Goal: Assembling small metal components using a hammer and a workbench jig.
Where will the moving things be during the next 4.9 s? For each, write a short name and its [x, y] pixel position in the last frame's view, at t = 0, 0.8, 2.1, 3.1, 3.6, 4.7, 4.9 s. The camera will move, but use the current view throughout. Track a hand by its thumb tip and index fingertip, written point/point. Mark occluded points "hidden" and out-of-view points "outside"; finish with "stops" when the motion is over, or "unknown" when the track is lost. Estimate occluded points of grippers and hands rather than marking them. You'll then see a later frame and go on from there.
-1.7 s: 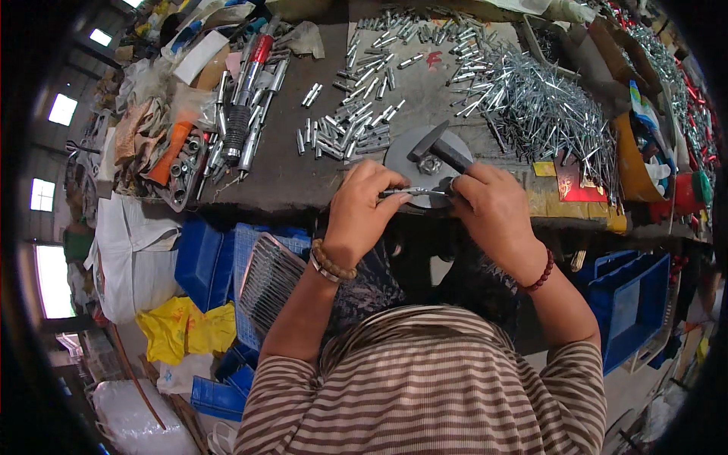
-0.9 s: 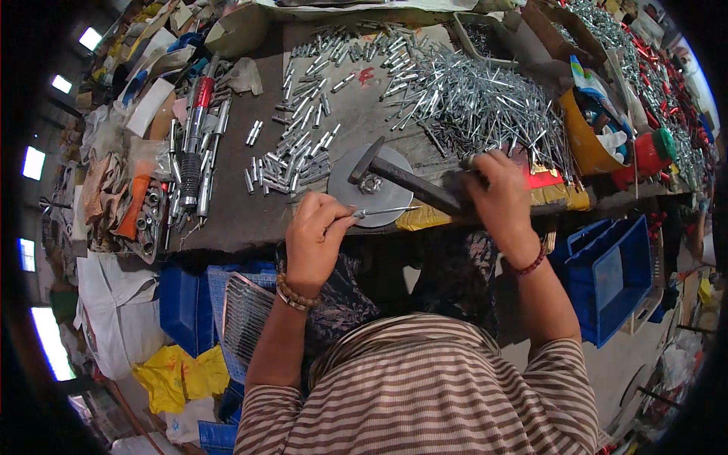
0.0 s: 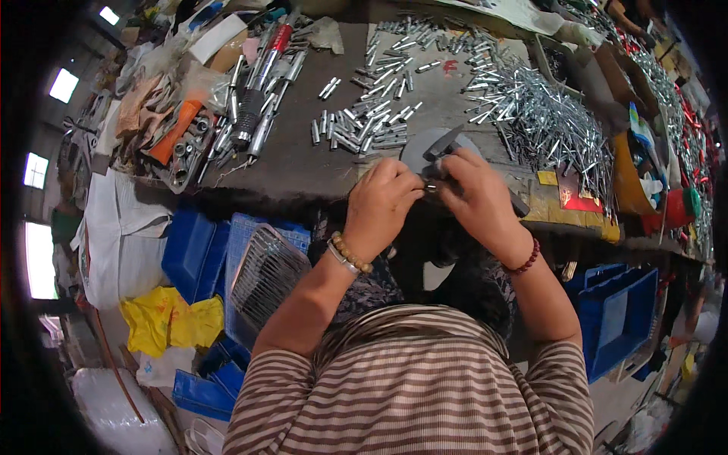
dark-handled hammer: [457, 152] [457, 152] [483, 167] [473, 164] stops
short silver metal socket: [425, 188] [423, 184] [426, 185] [431, 181] [379, 211] hidden hidden
thin metal rod: hidden hidden [460, 191] [442, 213] [393, 257] hidden hidden
left hand: [416, 192]/[415, 185] [409, 190]/[411, 184] [415, 188]/[413, 182] [412, 196]/[401, 165] [384, 232]/[364, 199] [267, 196]/[248, 183] [318, 167]/[301, 125]
right hand: [439, 188]/[446, 176] [442, 195]/[444, 182] [501, 205]/[500, 191] [447, 238]/[450, 230] [411, 267]/[405, 252] [413, 269]/[410, 264] [411, 271]/[411, 261]

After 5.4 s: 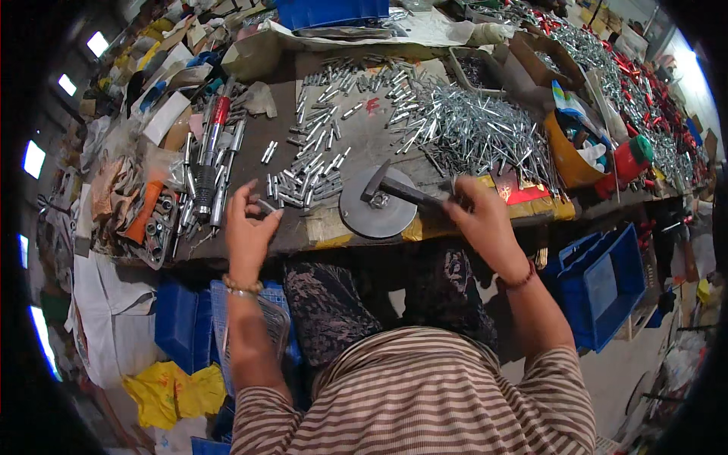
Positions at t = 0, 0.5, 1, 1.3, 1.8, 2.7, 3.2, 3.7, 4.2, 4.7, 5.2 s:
dark-handled hammer: [405, 192] [405, 192] [405, 192] [405, 192] [405, 192] [405, 192] [405, 192] [405, 192] [393, 190] [410, 209] [397, 198]
short silver metal socket: [266, 207] [353, 225] [361, 226] [362, 227] [367, 228] [362, 229] [368, 227] stops
thin metal rod: hidden hidden [407, 217] [393, 227] [387, 225] [395, 226] [385, 225] [389, 225] stops
left hand: [278, 216]/[256, 183] [362, 234]/[351, 213] [359, 229]/[352, 221] [359, 231]/[355, 223] stops
right hand: [442, 213]/[444, 196] [429, 154]/[428, 147] [408, 226]/[408, 209] [407, 232]/[408, 216] [404, 227]/[404, 223] [459, 185]/[463, 177] [391, 221]/[394, 210] [385, 223]/[383, 213] [411, 208]/[407, 191] [436, 238]/[424, 226] [421, 218]/[409, 205]

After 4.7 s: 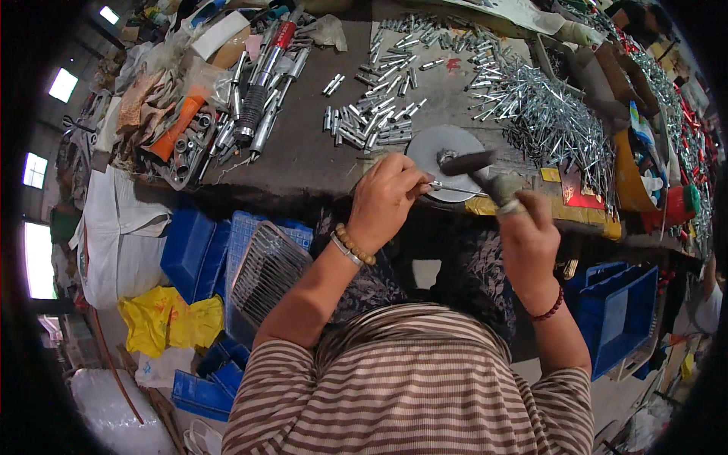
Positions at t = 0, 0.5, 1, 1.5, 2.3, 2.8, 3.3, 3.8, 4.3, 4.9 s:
dark-handled hammer: [487, 179] [473, 163] stops
short silver metal socket: [432, 184] [432, 185] [430, 190] [355, 210] hidden hidden hidden hidden hidden hidden
thin metal rod: [464, 191] [458, 190] [440, 226] [372, 255] hidden hidden hidden hidden hidden hidden
short silver metal socket: hidden hidden hidden hidden hidden [355, 111] [348, 146] [404, 170] [416, 172] [410, 178]
left hand: [421, 188]/[422, 180] [425, 188]/[424, 181] [421, 204]/[413, 172] [360, 228]/[340, 203] [263, 255]/[248, 249] [357, 143]/[358, 123] [358, 156]/[355, 144] [411, 180]/[413, 170] [423, 176]/[423, 167] [412, 186]/[409, 174]
right hand: [502, 216]/[495, 201] [491, 191]/[484, 174] [441, 246]/[446, 235] [419, 266]/[416, 244] [418, 272]/[412, 260] [425, 274]/[424, 265] [518, 200]/[524, 192] [553, 164]/[552, 162] [546, 168]/[547, 163] [546, 179]/[558, 175]

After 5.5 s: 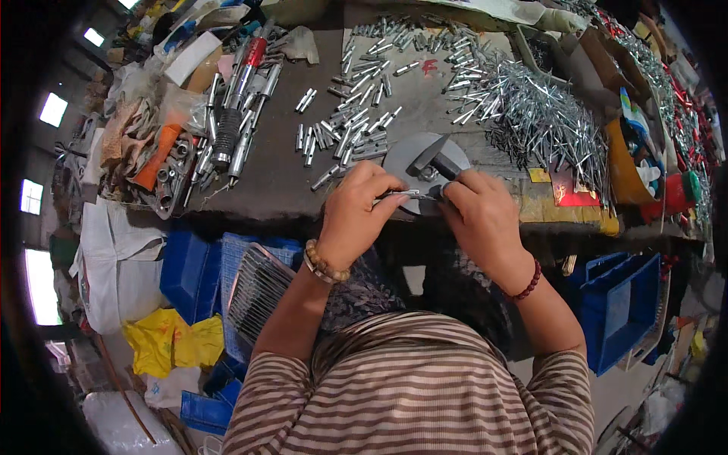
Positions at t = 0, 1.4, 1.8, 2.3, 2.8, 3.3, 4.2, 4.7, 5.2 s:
dark-handled hammer: [450, 168] [450, 168] [450, 168] [450, 168] [450, 168] [450, 168] [456, 167] [463, 161] [462, 154]
short silver metal socket: [397, 193] [401, 195] [409, 194] [410, 193] [410, 190] [411, 193] [413, 191] [411, 192] [414, 183]
thin metal rod: [428, 197] [440, 198] [441, 196] hidden hidden hidden [447, 195] [448, 184] [440, 189]
right hand: [450, 205]/[450, 197] [525, 173]/[529, 166] [463, 188]/[471, 175] [431, 193]/[434, 182] [431, 194]/[428, 183] [431, 193]/[430, 181] [480, 189]/[481, 171] [487, 192]/[486, 166] [461, 199]/[463, 186]

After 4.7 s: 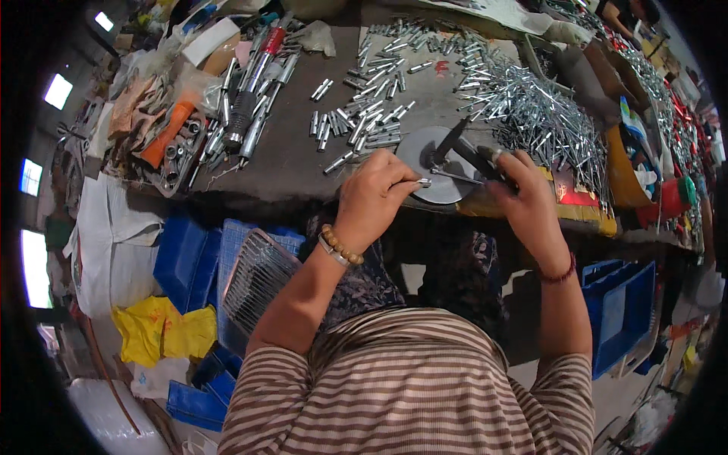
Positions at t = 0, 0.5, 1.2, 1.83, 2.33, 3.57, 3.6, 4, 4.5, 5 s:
short silver metal socket: [421, 182] [425, 174] [414, 165] [434, 208] [434, 217] [429, 205] [426, 202] [421, 181] stops
thin metal rod: [457, 176] [449, 180] [427, 216] [497, 211] [492, 220] [467, 204] [466, 202] [448, 183] [454, 183] [457, 185]
left hand: [413, 186]/[410, 179] [413, 188]/[421, 177] [410, 167]/[414, 160] [419, 212]/[426, 202] [422, 222]/[430, 210] [420, 207]/[424, 201] [419, 205]/[422, 199] [416, 182]/[418, 178] [415, 181]/[413, 173] [413, 185]/[411, 177]
right hand: [494, 186]/[494, 160] [468, 192]/[472, 179] [421, 224]/[424, 211] [494, 212]/[488, 197] [484, 225]/[480, 209] [466, 204]/[462, 199] [465, 203]/[461, 200] [453, 191]/[461, 182] [468, 171]/[473, 161] [490, 190]/[491, 168]

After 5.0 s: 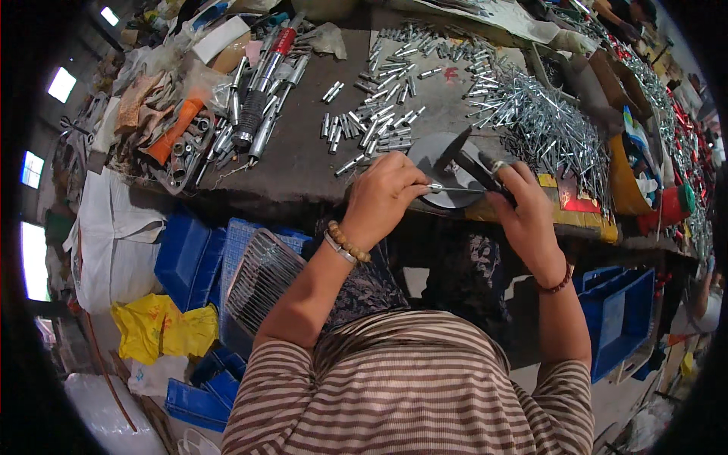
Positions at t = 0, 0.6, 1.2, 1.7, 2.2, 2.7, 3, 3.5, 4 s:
short silver metal socket: [433, 188] [428, 192] [415, 190] [251, 269] hidden hidden hidden hidden hidden
thin metal rod: [464, 190] [442, 221] [420, 233] hidden hidden hidden hidden hidden hidden
short silver metal socket: [349, 166] [349, 166] [349, 166] [349, 166] [349, 166] [349, 166] [358, 169] [436, 192] [433, 190]
left hand: [422, 189]/[420, 181] [420, 196]/[423, 180] [420, 211]/[395, 178] [269, 271]/[266, 269] [264, 268]/[249, 258] [345, 176]/[333, 167] [359, 177]/[351, 173] [427, 198]/[422, 187] [426, 195]/[422, 188]
right hand: [496, 195]/[498, 174] [450, 246]/[455, 229] [423, 257]/[428, 243] [429, 257]/[421, 240] [427, 260]/[422, 250] [422, 271]/[422, 254] [529, 204]/[538, 199] [554, 182]/[564, 179] [565, 183]/[569, 175]

